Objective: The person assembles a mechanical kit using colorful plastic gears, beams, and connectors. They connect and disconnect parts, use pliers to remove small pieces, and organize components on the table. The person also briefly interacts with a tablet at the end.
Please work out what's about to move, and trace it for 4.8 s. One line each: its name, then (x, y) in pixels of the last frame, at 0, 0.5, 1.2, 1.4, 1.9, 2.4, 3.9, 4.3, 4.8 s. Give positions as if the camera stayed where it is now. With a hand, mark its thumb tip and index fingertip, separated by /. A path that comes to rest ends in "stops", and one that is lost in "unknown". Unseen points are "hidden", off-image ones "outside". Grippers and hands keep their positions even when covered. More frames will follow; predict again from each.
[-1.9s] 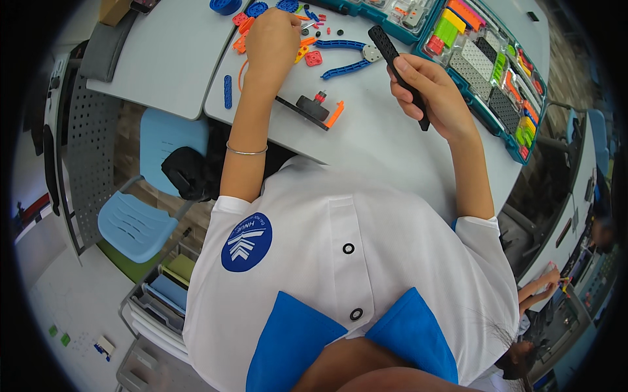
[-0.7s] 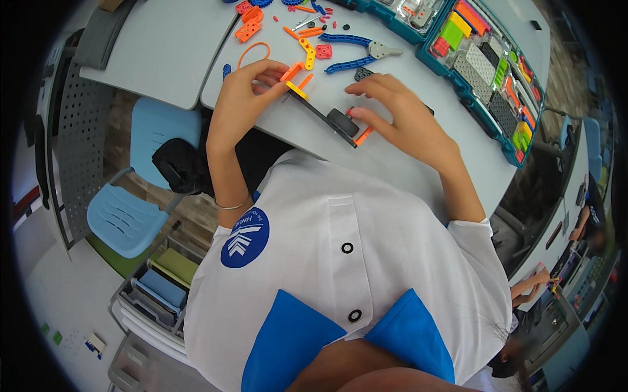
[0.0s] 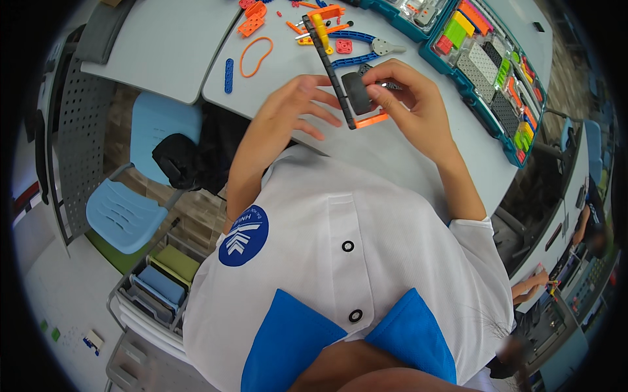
black perforated base beam: (330, 72) (272, 64) (344, 65) (348, 74) (258, 76) (285, 83) (319, 106) (313, 113) (310, 106)
orange connector plate: (326, 13) (257, 1) (396, 31) (400, 41) (262, 17) (309, 29) (378, 83) (370, 75) (371, 77)
orange connector plate: (371, 121) (291, 107) (334, 133) (339, 131) (291, 122) (303, 133) (292, 161) (293, 163) (291, 153)
yellow bent beam: (321, 32) (247, 28) (369, 45) (374, 67) (246, 55) (286, 59) (339, 90) (335, 86) (333, 81)
orange peg: (337, 27) (357, 37) (386, 54) (384, 58) (378, 66) (355, 58) hidden hidden hidden
red square connector: hidden (260, 14) (374, 34) (377, 49) (249, 39) (291, 43) hidden (348, 81) (354, 86)
left hand: (318, 82)/(331, 85) (269, 63)/(295, 61) (345, 87)/(340, 91) (353, 85)/(348, 85) (237, 50)/(273, 52) (276, 52)/(304, 62) (330, 74)/(337, 108) (328, 74)/(332, 109) (327, 70)/(333, 101)
right hand: (368, 91)/(363, 85) (374, 87)/(373, 76) (385, 68)/(380, 61) (390, 66)/(373, 74) (387, 70)/(391, 88) (365, 65)/(366, 59) (355, 86)/(331, 60) (359, 83)/(339, 71) (361, 92)/(338, 67)

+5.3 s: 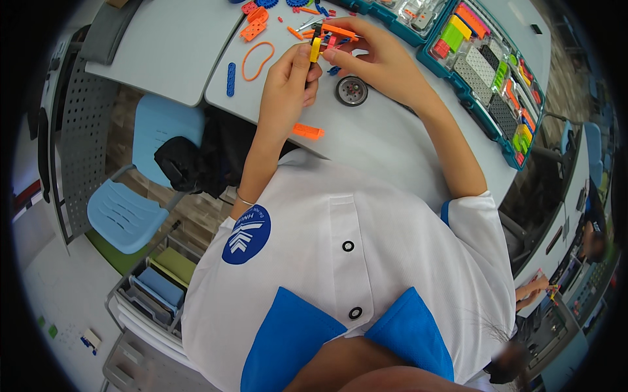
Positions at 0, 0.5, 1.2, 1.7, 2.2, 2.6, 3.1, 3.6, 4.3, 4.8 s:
black perforated base beam: (308, 78) (251, 72) (287, 76) (318, 53) (344, 55) (336, 109) (346, 68) (323, 106) (309, 90) (309, 83)
orange connector plate: (341, 31) (246, 13) (311, 18) (333, 49) (358, 56) (382, 76) (376, 79) (371, 70) (360, 47) (358, 47)
orange connector plate: (307, 131) (285, 111) (302, 132) (302, 151) (314, 158) (325, 152) (317, 155) (329, 154) (334, 142) (333, 135)
yellow bent beam: (315, 49) (235, 43) (282, 49) (315, 91) (335, 91) (349, 108) (342, 115) (335, 95) (310, 61) (368, 42)
red square connector: (331, 43) (347, 30) (345, 26) stops
left hand: (303, 45)/(320, 59) (229, 44)/(252, 46) (275, 44)/(308, 46) (307, 52)/(329, 76) (332, 54)/(345, 90) (362, 69)/(356, 96) (344, 66)/(351, 92) (328, 51)/(350, 84) (287, 26)/(316, 51) (282, 29)/(314, 50)
right hand: (327, 58)/(326, 25) (343, 40)/(339, 16) (334, 28)/(327, 17) (342, 63)/(329, 54) (363, 67)/(347, 65) (370, 78)/(384, 105) (364, 59)/(391, 94) (360, 49)/(380, 89) (360, 50)/(372, 41) (359, 49)/(365, 62)

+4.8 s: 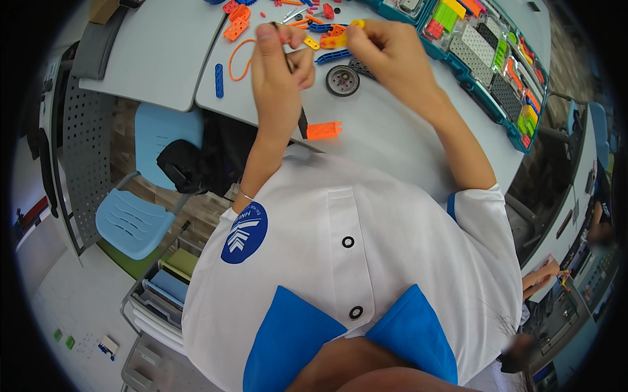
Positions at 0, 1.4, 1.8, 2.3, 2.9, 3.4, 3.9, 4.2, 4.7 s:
black perforated base beam: (293, 78) (284, 44) (271, 28) (213, 45) (244, 47) (291, 44) (308, 53) (341, 56) (345, 79)
orange connector plate: (323, 130) (310, 93) (321, 91) (339, 80) (311, 85) stops
yellow bent beam: (351, 29) (326, 43) stops
blue-handled pliers: (336, 51) (336, 51) (336, 51) (336, 51) (336, 51) (357, 42) (427, 8) (446, 19) (433, 31)
small red pin: hidden hidden hidden hidden hidden hidden (320, 9) (364, 26) (373, 31)
left hand: (258, 26)/(296, 43) (270, 22)/(314, 33) (260, 28)/(297, 40) (193, 40)/(232, 41) (230, 34)/(266, 33) (284, 40)/(314, 40) (304, 43)/(332, 53) (341, 56)/(360, 73) (349, 59)/(373, 80)
right hand: (344, 37)/(354, 50) (329, 86)/(337, 78) (312, 108)/(321, 91) (333, 100)/(347, 82) (338, 87)/(344, 58) (364, 52)/(361, 24) (444, 44)/(420, 16) (439, 30)/outside (407, 55)/outside

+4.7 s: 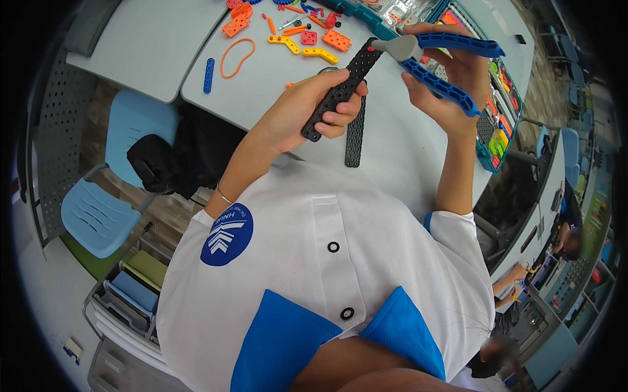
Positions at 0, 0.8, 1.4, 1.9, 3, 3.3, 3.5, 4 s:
black perforated beam: (354, 132) (354, 132) (354, 132) (354, 132) (354, 132) (354, 132) (370, 111) (213, 36)
black perforated base beam: (342, 89) (353, 61) (189, 35) (196, 35) stops
blue-handled pliers: (432, 57) (433, 63) (494, 71) (457, 59) (462, 78) (469, 77) (462, 78) (486, 80)
small red pin: (371, 48) (388, 40) (405, 33) (368, 53) hidden hidden hidden hidden
left hand: (343, 72)/(363, 94) (350, 68)/(358, 93) (191, 36)/(186, 37) (335, 50)/(344, 42) (306, 24)/(301, 17) (366, 148)/(348, 126) (358, 152)/(349, 126) (203, 66)/(190, 57)
right hand: (401, 75)/(433, 25) (400, 70)/(443, 34) (476, 68)/(502, 49) (429, 68)/(450, 37) (432, 83)/(466, 53) (437, 81)/(474, 55) (431, 82)/(469, 54) (456, 78)/(492, 61)

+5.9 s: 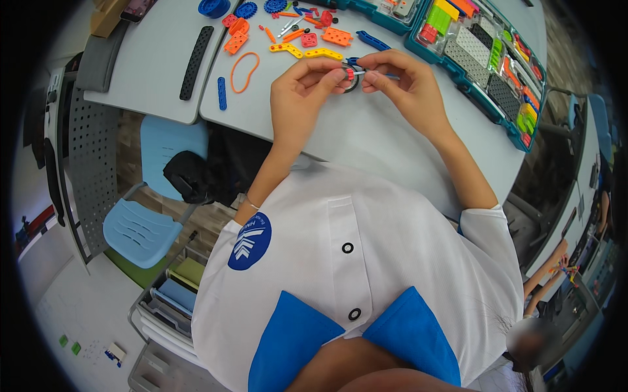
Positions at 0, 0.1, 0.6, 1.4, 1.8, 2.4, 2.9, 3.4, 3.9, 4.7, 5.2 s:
thin metal axle: (359, 73) (358, 76) (330, 63) (280, 45) (280, 54) (297, 59) (297, 57) (289, 43) (344, 60) (368, 18) hidden
small red bushing: (349, 73) (357, 76) (328, 64) (277, 49) (273, 56) (282, 54) (291, 51) (308, 54) hidden hidden hidden
left hand: (342, 74)/(342, 65) (350, 78)/(347, 69) (353, 85)/(359, 73) (269, 57)/(269, 52) (264, 64)/(263, 59) (302, 62)/(298, 46) (287, 55)/(294, 39) (301, 55)/(315, 43) (344, 79)/(352, 74) (326, 54)/(322, 35) (224, 56)/(220, 51)
right hand: (365, 79)/(358, 68) (363, 80)/(356, 68) (361, 83)/(348, 78) (357, 49)/(357, 35) (316, 36)/(320, 17) (312, 53)/(306, 50) (319, 72)/(319, 67) (313, 67)/(307, 71) (344, 49)/(342, 46) (380, 9)/(378, 7) (350, 96)/(340, 77)

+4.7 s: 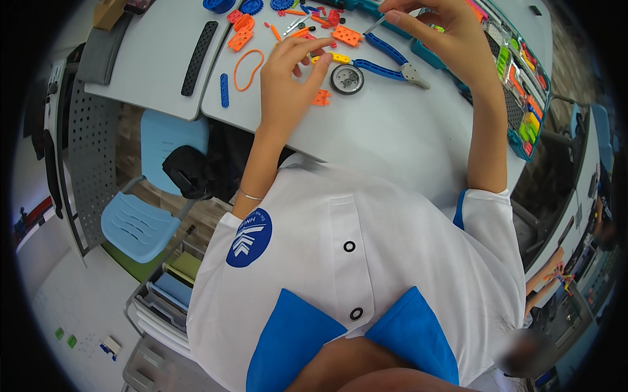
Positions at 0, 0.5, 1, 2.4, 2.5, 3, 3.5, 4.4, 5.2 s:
gray wheel with black tire: (346, 79) (346, 80) (341, 52) (332, 62) (313, 58) (179, 34) stops
orange connector plate: (347, 35) (347, 35) (347, 35) (347, 35) (347, 35) (347, 35) (347, 35) (341, 31) (339, 11)
orange connector plate: (320, 98) (320, 98) (320, 98) (320, 98) (320, 98) (312, 96) (312, 92) (240, 37) (230, 57)
left hand: (331, 59)/(328, 39) (227, 56)/(223, 51) (259, 45)/(255, 42) (321, 63)/(322, 45) (297, 57)/(298, 42) (186, 38)/(180, 31) (306, 89)/(309, 77) (244, 47)/(233, 33) (239, 62)/(226, 51)
right hand: (389, 16)/(387, 14) (353, 103)/(345, 83) (345, 61)/(340, 48) (334, 49)/(329, 39) (328, 58)/(327, 42) (321, 113)/(316, 88) (326, 98)/(320, 83) (352, 38)/(357, 25) (360, 10)/(365, 9)

